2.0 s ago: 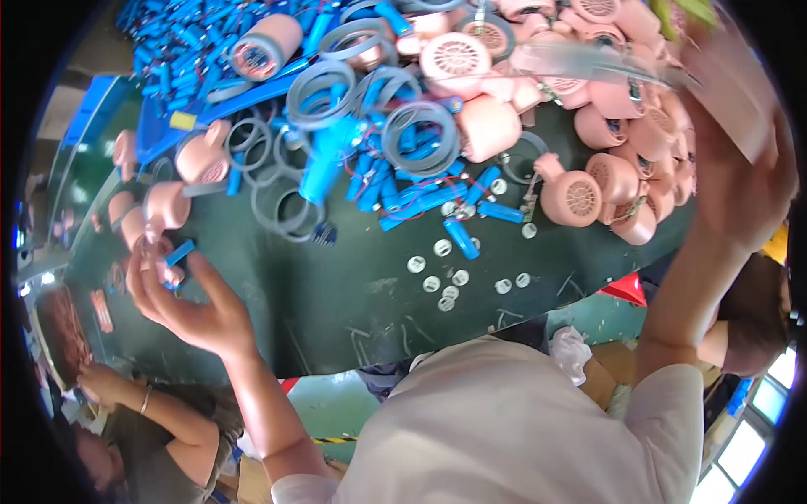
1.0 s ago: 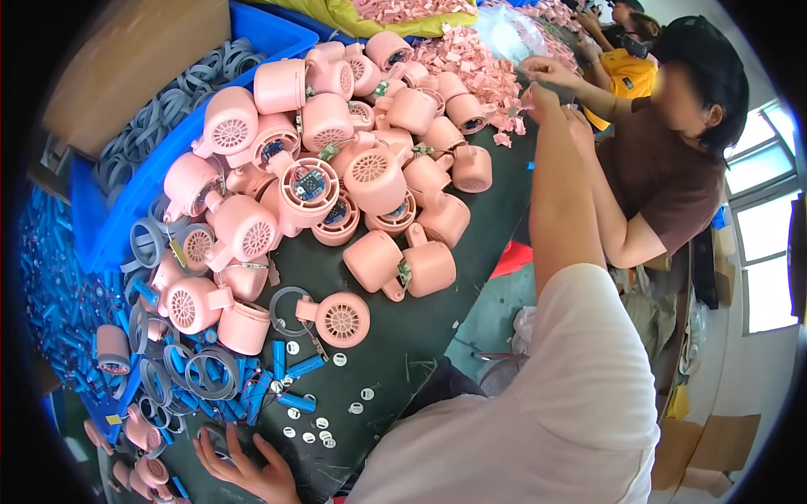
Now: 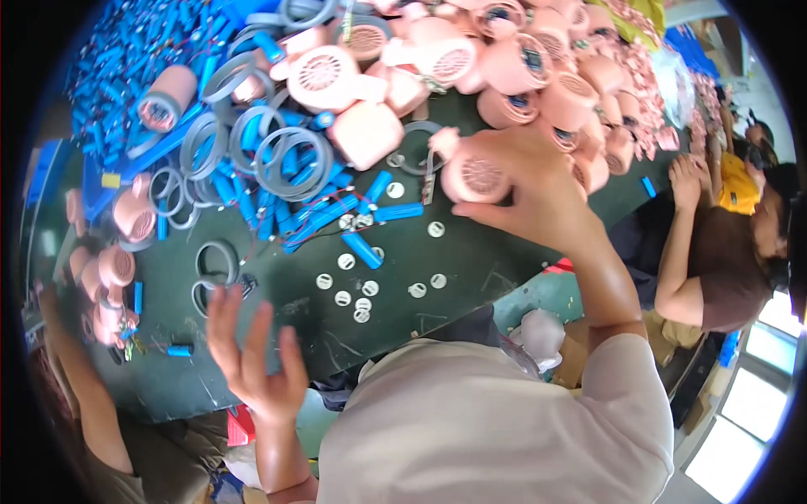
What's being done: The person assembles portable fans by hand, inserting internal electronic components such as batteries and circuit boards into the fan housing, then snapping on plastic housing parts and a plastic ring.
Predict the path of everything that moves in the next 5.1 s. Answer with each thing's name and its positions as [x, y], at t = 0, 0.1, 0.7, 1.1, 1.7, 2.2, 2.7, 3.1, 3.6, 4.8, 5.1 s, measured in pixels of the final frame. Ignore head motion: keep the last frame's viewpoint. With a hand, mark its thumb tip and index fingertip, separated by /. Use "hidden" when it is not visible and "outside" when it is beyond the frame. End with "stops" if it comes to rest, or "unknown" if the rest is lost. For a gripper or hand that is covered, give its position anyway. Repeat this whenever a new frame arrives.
pink fan housing: [477, 174] [490, 215] [303, 279] [293, 281] [293, 281] [293, 281] [293, 281] [293, 281] [302, 301] [302, 299] [319, 314]
gray plastic ring: [419, 147] [419, 147] [419, 147] [419, 147] [419, 147] [419, 147] [419, 147] [419, 147] [430, 131] [307, 329] [335, 332]
blue battery with wire: [398, 212] [398, 212] [398, 212] [414, 209] [406, 304] [377, 316] [351, 326] [331, 334] [345, 336] hidden hidden
left hand: [283, 331]/[266, 307] [327, 348]/[307, 335] [328, 298]/[257, 261] [335, 340]/[311, 318] [312, 330]/[290, 306] [329, 331]/[319, 320] [311, 327]/[299, 317] [267, 378]/[232, 336] [324, 323]/[265, 286] [344, 370]/[258, 273] [365, 370]/[268, 303]
right hand: [475, 218]/[467, 152] [482, 243]/[476, 172] [393, 162]/[411, 164] [446, 170]/[408, 172] [349, 307]/[326, 304] [353, 328]/[355, 318] [332, 331]/[303, 313] [443, 197]/[425, 176] [446, 160]/[431, 121] [290, 326]/[259, 291] [308, 334]/[276, 266]

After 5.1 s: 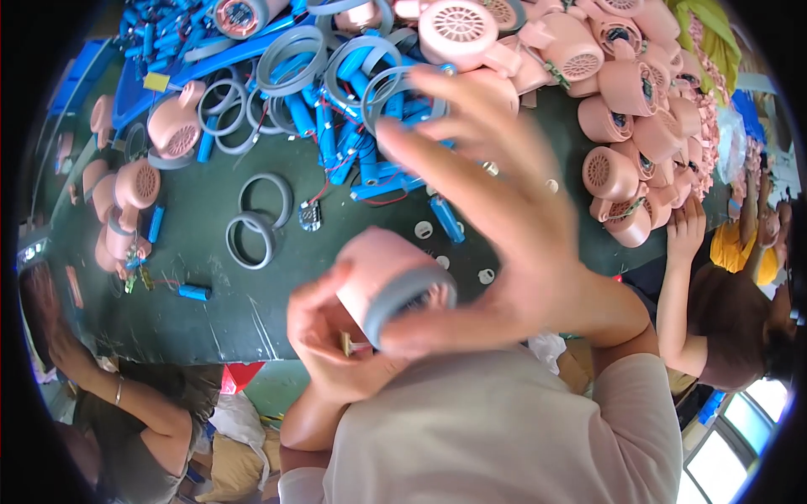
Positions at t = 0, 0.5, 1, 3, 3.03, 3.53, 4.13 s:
pink fan housing: [388, 280] [104, 218] [110, 159] stops
pink fan housing: [570, 50] [573, 58] [538, 136] [349, 235] stops
gray plastic ring: [410, 305] [101, 222] [111, 150] stops
blue battery with wire: hidden [178, 278] [137, 237] stops
left hand: [429, 351]/[333, 257] [116, 231]/[88, 211] [410, 313]/[344, 212] [369, 300]/[360, 287] [367, 299]/[360, 287] [349, 289]/[339, 282] [370, 272]/[279, 219]
right hand: [392, 305]/[383, 216] [548, 59]/[565, 1] [538, 172]/[564, 145] [401, 286]/[387, 287] [401, 286]/[387, 287] [380, 305]/[360, 288] [434, 109]/[454, 98]

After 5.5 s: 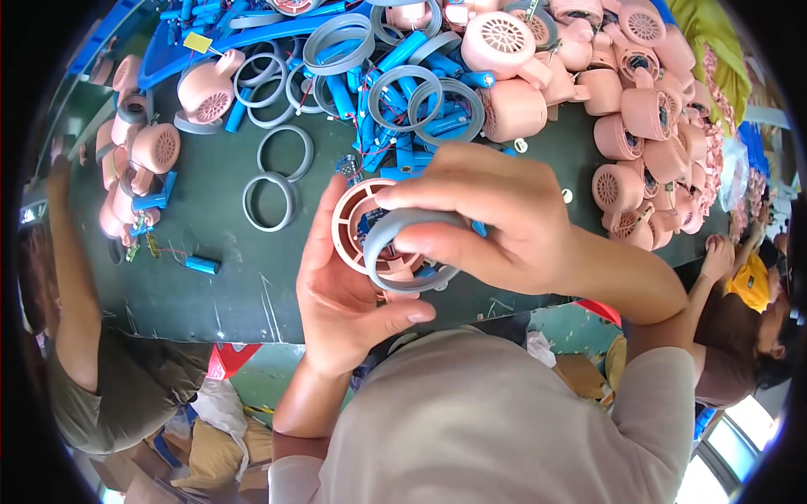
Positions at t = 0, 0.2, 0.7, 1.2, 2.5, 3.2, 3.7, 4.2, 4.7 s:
pink fan housing: [376, 227] [376, 241] [375, 246] hidden [419, 251] [394, 264] [386, 268] [376, 299] [130, 217]
gray plastic ring: [416, 251] [381, 278] [376, 298] hidden [423, 294] [416, 316] [418, 320] [193, 239] [136, 211]
blue battery with wire: hidden hidden hidden hidden hidden hidden hidden [403, 300] [154, 255]
left hand: [424, 306]/[333, 177] [431, 316]/[347, 190] [440, 343]/[345, 192] [415, 353]/[380, 259] [474, 341]/[361, 178] [452, 358]/[334, 201] [453, 363]/[333, 213] [392, 311]/[349, 236] [163, 211]/[119, 199]
right hand: [411, 247]/[381, 197] [381, 286]/[357, 215] [375, 315]/[358, 241] [416, 325]/[436, 302] [460, 274]/[476, 227] [470, 319]/[449, 237] [474, 319]/[456, 241] [313, 265]/[347, 257] [466, 220]/[450, 154]

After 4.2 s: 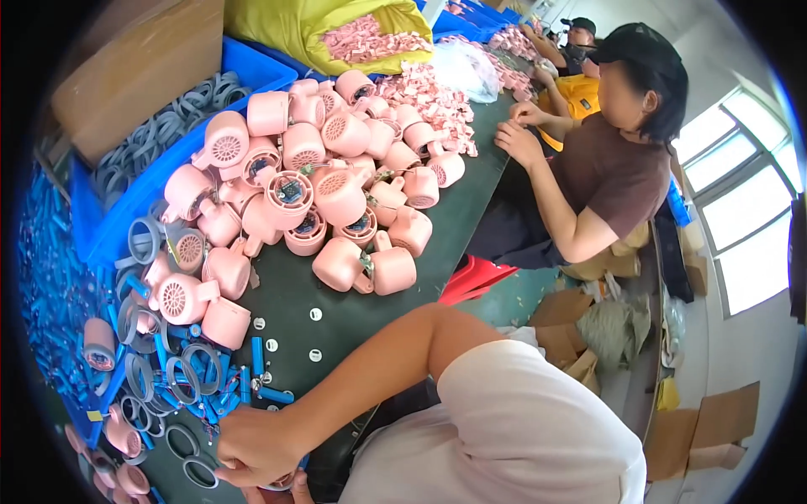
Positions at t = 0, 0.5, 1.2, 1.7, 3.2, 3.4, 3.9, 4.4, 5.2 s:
pink fan housing: [280, 479] outside hidden hidden hidden hidden hidden hidden hidden
pink fan housing: [122, 435] [122, 435] [125, 440] outside hidden hidden hidden hidden hidden
gray plastic ring: [200, 472] [200, 472] [200, 472] outside outside stops
blue battery with wire: [303, 464] outside hidden hidden hidden hidden hidden hidden hidden
left hand: [300, 476]/[240, 458] outside [136, 424]/[106, 423] outside [91, 453]/[91, 453] unknown
right hand: [236, 486]/[253, 468] [251, 418]/[214, 398] [230, 473]/[200, 473] [185, 471]/[170, 460] [250, 430]/[208, 424] [269, 393]/[233, 381] [256, 352]/[242, 328] [301, 371]/[274, 348] [330, 375]/[304, 365]

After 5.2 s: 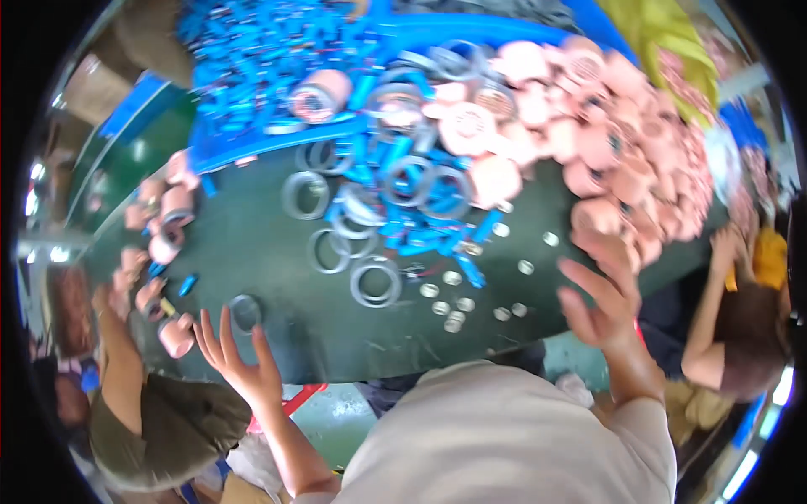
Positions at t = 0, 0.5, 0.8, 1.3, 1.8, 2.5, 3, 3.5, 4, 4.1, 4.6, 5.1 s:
pink fan housing: [467, 129] [467, 129] [485, 134] [401, 256] [435, 296] [435, 307] [434, 299] [433, 290] [416, 298] hidden hidden hidden
gray plastic ring: hidden [477, 215] [531, 271] [541, 259] [453, 324] [426, 351] [430, 344] [434, 336] hidden hidden hidden hidden
left hand: [252, 327]/[227, 305] [403, 281]/[424, 245] [485, 174]/[467, 126] [408, 294]/[350, 227] [439, 341]/[397, 265] [464, 361]/[413, 270] [423, 371]/[402, 321] [459, 345]/[390, 247] [447, 340]/[406, 269] [422, 325]/[403, 284] [428, 358]/[412, 318] [446, 385]/[439, 340]
right hand: [563, 291]/[566, 266] [499, 260]/[496, 248] [547, 267]/[538, 243] [559, 237]/[539, 216] [454, 322]/[444, 295] [451, 355]/[447, 332] [440, 303]/[440, 268] [459, 330]/[462, 292] [456, 367]/[440, 335] [462, 375]/[446, 348] [464, 360]/[440, 325] [463, 362]/[441, 316]

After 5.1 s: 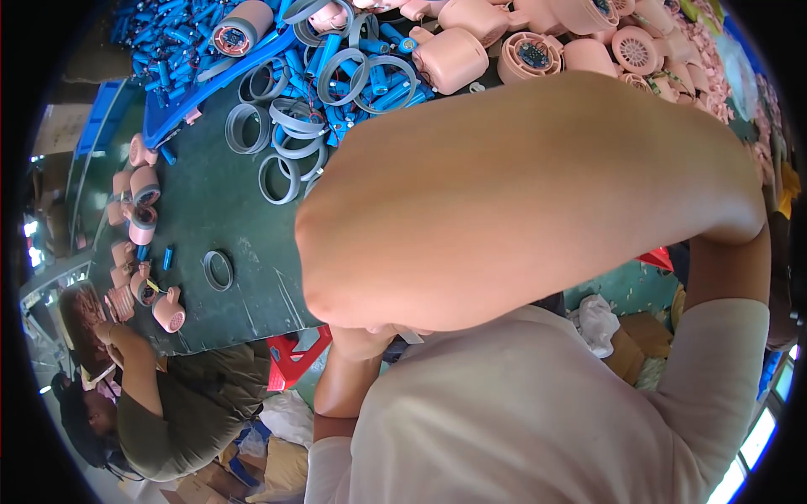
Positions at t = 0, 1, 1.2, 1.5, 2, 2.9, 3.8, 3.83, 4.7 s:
pink fan housing: hidden [375, 212] [375, 212] [375, 212] [375, 212] [143, 222] [158, 216] stops
pink fan housing: hidden hidden hidden hidden hidden hidden [266, 248] [275, 258] [388, 259]
gray plastic ring: hidden [375, 211] [375, 211] [375, 211] [375, 211] [137, 215] hidden hidden hidden
gray plastic ring: [218, 270] [218, 270] [218, 270] [218, 270] [218, 270] [218, 290] [557, 121] [550, 124] [396, 246]
blue battery with wire: hidden [367, 156] [420, 135] [513, 191] [298, 203] [166, 228] hidden hidden hidden
left hand: [405, 330]/[403, 270] [394, 276]/[344, 232] [374, 287]/[365, 269] [414, 286]/[397, 259] [410, 263]/[405, 241] [132, 222]/[123, 218] [225, 293]/[210, 184] [240, 294]/[229, 194] [378, 300]/[384, 212]
right hand: [382, 302]/[323, 239] [397, 174]/[395, 165] [456, 112]/[457, 99] [469, 194]/[463, 184] [433, 253]/[426, 250] [254, 310]/[248, 304] [549, 103]/[500, 112] [542, 106]/[492, 117] [419, 279]/[408, 268]

